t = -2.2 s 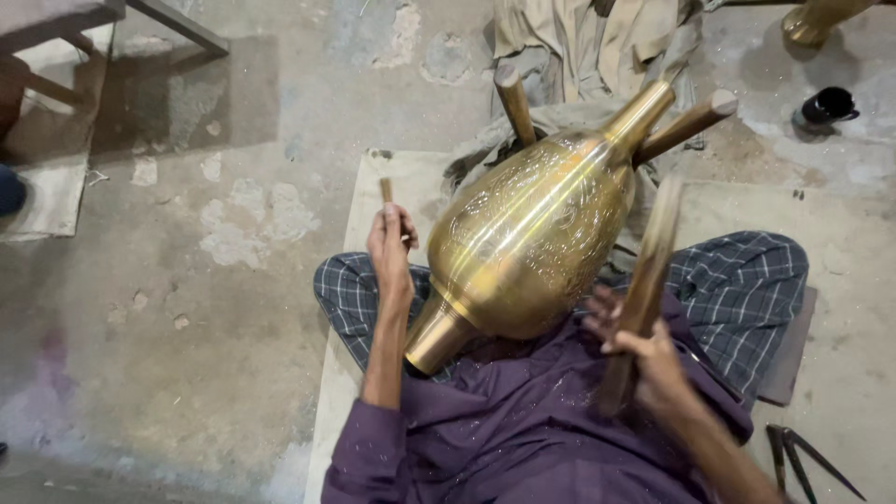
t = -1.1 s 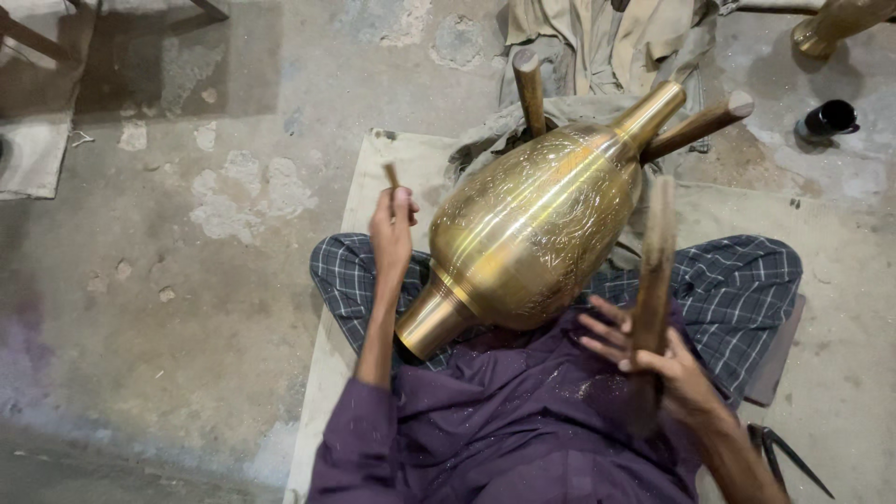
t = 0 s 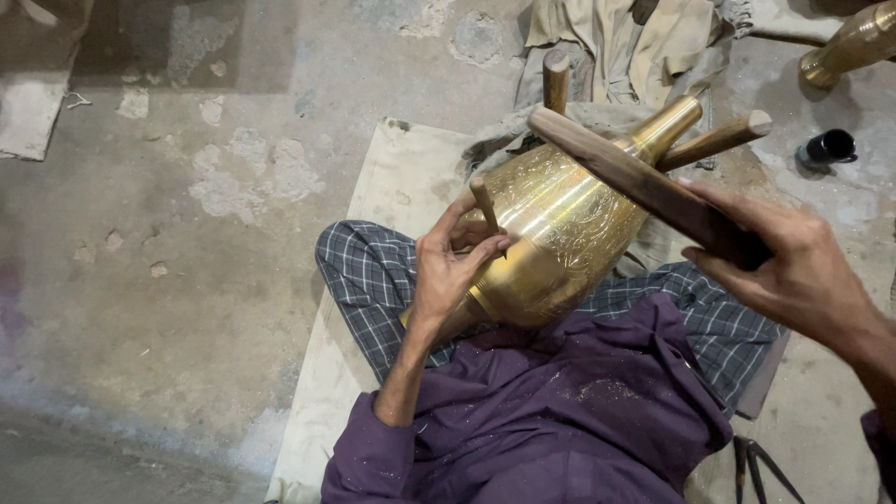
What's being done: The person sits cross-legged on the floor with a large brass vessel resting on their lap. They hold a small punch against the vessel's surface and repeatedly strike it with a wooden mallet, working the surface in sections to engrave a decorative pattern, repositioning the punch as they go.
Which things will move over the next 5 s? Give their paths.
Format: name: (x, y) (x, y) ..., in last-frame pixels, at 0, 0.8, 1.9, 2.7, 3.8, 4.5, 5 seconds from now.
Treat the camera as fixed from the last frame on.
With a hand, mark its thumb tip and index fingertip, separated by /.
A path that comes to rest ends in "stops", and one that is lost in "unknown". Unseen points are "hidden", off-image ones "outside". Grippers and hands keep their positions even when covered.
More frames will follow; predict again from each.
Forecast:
small metal punch: (489, 216) (492, 221) (487, 228) (492, 239) (496, 253) (499, 262) (507, 271)
long wooden mallet stick: (651, 189) (645, 173) (630, 153) (608, 158) (607, 178) (617, 208) (616, 235)
left hand: (501, 238)/(485, 195) (501, 243)/(486, 204) (493, 249)/(483, 208) (494, 262)/(486, 216) (495, 276)/(493, 232) (492, 285)/(496, 244) (493, 293)/(501, 252)
right hand: (692, 264)/(695, 185) (697, 183)/(656, 127) (667, 163)/(612, 117) (671, 197)/(627, 133) (684, 232)/(649, 166) (679, 249)/(657, 189) (686, 261)/(668, 208)

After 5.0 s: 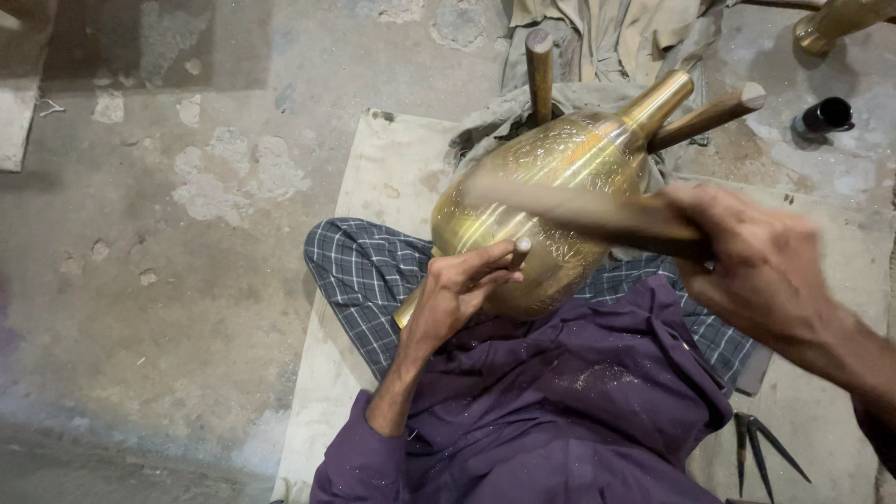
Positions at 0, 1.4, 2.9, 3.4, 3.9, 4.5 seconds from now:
large engraved brass vase: (539, 217) (539, 217) (559, 224) (553, 219) stops
small metal punch: (518, 258) (377, 161) hidden (440, 208) (472, 205) (552, 204)
long wooden mallet stick: (616, 220) (636, 291) (662, 260) (681, 284) (753, 312) (703, 252)
left hand: (506, 278)/(512, 241) (383, 162)/(396, 162) (456, 246)/(469, 252) (441, 220)/(454, 217) (486, 215)/(463, 170) (546, 240)/(545, 178)
right hand: (680, 241)/(662, 194) (612, 344)/(608, 300) (635, 323)/(636, 278) (651, 344)/(644, 294) (662, 352)/(678, 318) (691, 327)/(715, 257)

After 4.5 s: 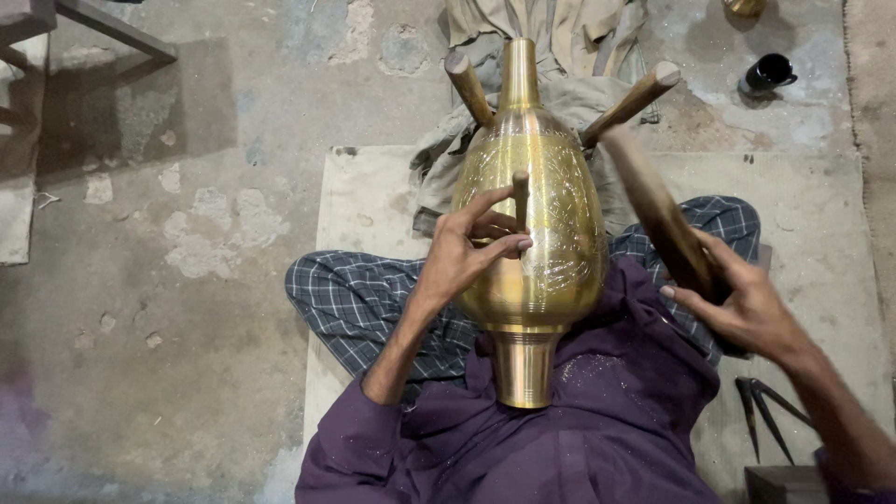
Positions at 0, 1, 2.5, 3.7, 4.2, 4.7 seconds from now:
small metal punch: (521, 209) (529, 214) (539, 220) (554, 232) (554, 240) (555, 248)
long wooden mallet stick: (668, 228) (671, 169) (702, 148) (708, 205) (724, 198) (741, 196)
left hand: (521, 240)/(511, 187) (523, 241)/(524, 192) (527, 249)/(533, 200) (533, 261)/(554, 214) (533, 268)/(557, 221) (534, 273)/(561, 225)
right hand: (668, 298)/(680, 231) (721, 227)/(704, 152) (719, 220)/(707, 158) (720, 244)/(713, 189) (722, 250)/(721, 193) (720, 256)/(719, 197)

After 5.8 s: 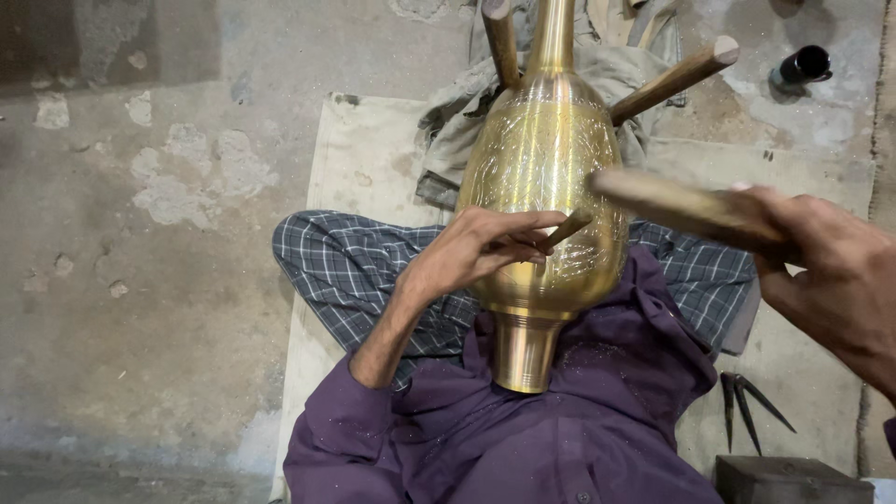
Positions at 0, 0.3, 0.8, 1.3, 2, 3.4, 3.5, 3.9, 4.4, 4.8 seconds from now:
small metal punch: (563, 231) (540, 219) (518, 221) (521, 224) (521, 231) (520, 247) (521, 249) (529, 252) (459, 222) (405, 199)
long wooden mallet stick: (714, 217) (698, 202) (665, 145) (642, 145) (664, 178) (625, 168) (624, 184) (619, 210) (618, 255) (712, 191)
left hand: (530, 258)/(566, 213) (526, 247)/(538, 201) (516, 247)/(513, 202) (516, 249)/(518, 205) (516, 252)/(520, 209) (513, 271)/(520, 230) (514, 270)/(520, 231) (515, 274)/(528, 243) (511, 287)/(528, 267) (434, 216)/(412, 188)
right hand: (754, 253)/(753, 197) (752, 238)/(734, 176) (746, 185)/(703, 121) (706, 173)/(672, 114) (693, 194)/(660, 152) (684, 205)/(671, 148) (690, 215)/(667, 161) (679, 224)/(664, 177) (665, 247)/(655, 210) (687, 272)/(695, 226)

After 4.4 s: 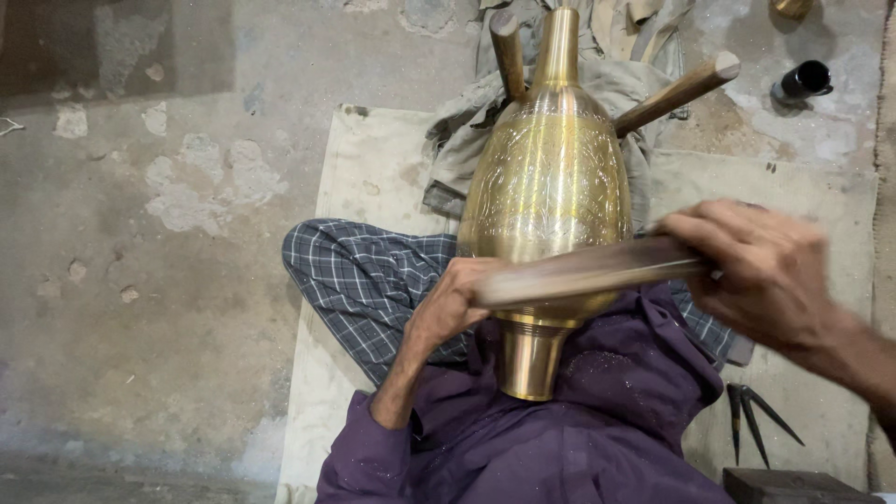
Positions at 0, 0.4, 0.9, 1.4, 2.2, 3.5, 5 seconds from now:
large engraved brass vase: (546, 202) (546, 202) (539, 206) (550, 211) (536, 186) stops
small metal punch: (465, 230) (413, 208) (445, 223) (430, 186) (391, 221) (363, 189) (496, 154)
long wooden mallet stick: (623, 263) (717, 200) (654, 309) (623, 308) (649, 307) (571, 295) (640, 134)
left hand: (517, 295)/(534, 275) (441, 225)/(419, 197) (442, 220)/(458, 222) (430, 198)/(442, 191) (400, 220)/(414, 222) (370, 185)/(385, 194) (493, 183)/(496, 130)
right hand: (670, 255)/(660, 219) (693, 280)/(700, 235) (637, 360)/(634, 293) (604, 358)/(593, 311) (640, 353)/(664, 295) (566, 340)/(543, 285) (661, 218)/(678, 150)

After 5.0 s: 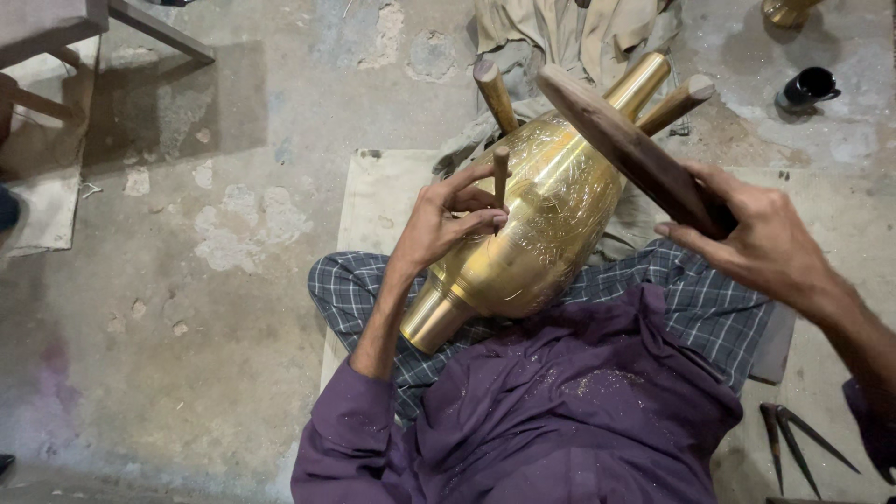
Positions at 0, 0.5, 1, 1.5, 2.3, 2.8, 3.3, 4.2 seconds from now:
small metal punch: (500, 186) (504, 192) (507, 191) (509, 191) (504, 197) (500, 199) (496, 205) (485, 214)
long wooden mallet stick: (641, 157) (636, 122) (644, 146) (646, 158) (654, 161) (645, 162) (633, 161) (605, 138)
left hand: (498, 213)/(499, 164) (501, 217)/(503, 171) (505, 222)/(505, 171) (508, 221)/(506, 173) (504, 226)/(500, 180) (501, 229)/(494, 182) (499, 233)/(489, 188) (489, 239)/(476, 199)
right hand: (670, 238)/(682, 169) (688, 195)/(672, 122) (695, 195)/(660, 119) (696, 190)/(659, 117) (702, 188)/(659, 132) (706, 186)/(654, 127) (693, 180)/(655, 121) (668, 162)/(612, 110)

